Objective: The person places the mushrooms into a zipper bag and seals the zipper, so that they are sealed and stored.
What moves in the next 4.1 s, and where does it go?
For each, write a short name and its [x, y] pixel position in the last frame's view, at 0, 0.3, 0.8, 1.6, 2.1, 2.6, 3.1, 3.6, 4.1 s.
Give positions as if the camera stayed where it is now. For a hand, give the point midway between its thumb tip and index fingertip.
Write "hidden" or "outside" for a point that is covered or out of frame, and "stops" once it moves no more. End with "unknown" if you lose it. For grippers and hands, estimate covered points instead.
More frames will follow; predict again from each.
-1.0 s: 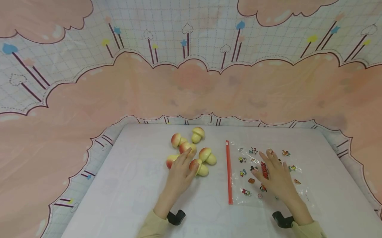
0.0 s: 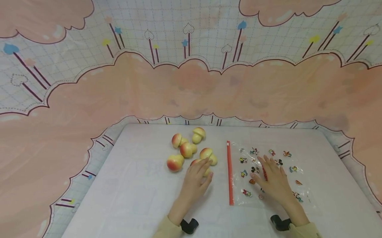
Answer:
left hand: [208, 168] [211, 170] [218, 173] [224, 174] [223, 178] [223, 181] stops

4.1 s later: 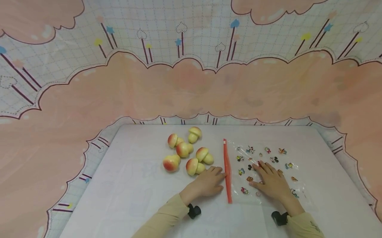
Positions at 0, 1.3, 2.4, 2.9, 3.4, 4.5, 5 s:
right hand: [247, 174] [241, 170] [241, 170] [242, 170] [242, 167] [247, 170] [246, 168]

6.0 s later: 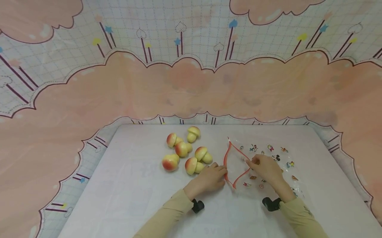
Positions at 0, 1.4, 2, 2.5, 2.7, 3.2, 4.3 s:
clear cartoon-print zipper bag with red zip: [264, 169] [267, 162] [267, 163] [264, 167] [264, 167] [265, 165] [265, 161]
left hand: [222, 176] [222, 176] [224, 172] [231, 168] [229, 167] [225, 168] [226, 167]
right hand: [245, 164] [250, 157] [253, 156] [252, 157] [254, 156] [264, 151] [270, 149]

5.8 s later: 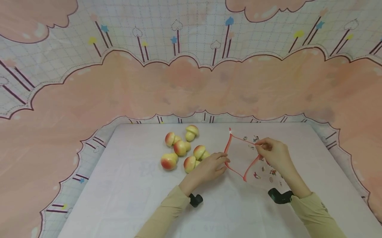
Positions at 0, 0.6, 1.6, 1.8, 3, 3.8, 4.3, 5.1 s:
left hand: [223, 165] [217, 164] [196, 159] [195, 159] [192, 162] [192, 164] [192, 164] [196, 161]

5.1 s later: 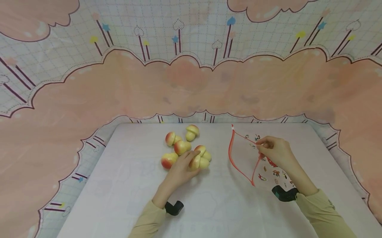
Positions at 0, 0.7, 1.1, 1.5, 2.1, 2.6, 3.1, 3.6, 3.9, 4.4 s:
yellow toy mushroom with red-tipped cap: [199, 162] [206, 157] [211, 156] [217, 154] [227, 150] [237, 149] [246, 151] [248, 151] [249, 152] [251, 156]
left hand: [196, 161] [203, 155] [208, 154] [214, 152] [225, 147] [235, 147] [243, 148] [244, 150] stops

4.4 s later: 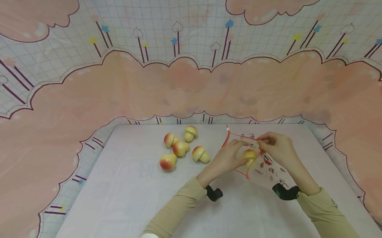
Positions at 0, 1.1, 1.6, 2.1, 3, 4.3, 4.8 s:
yellow toy mushroom with red-tipped cap: [250, 157] [259, 159] stops
left hand: [244, 152] [223, 153] [206, 151] [198, 150] stops

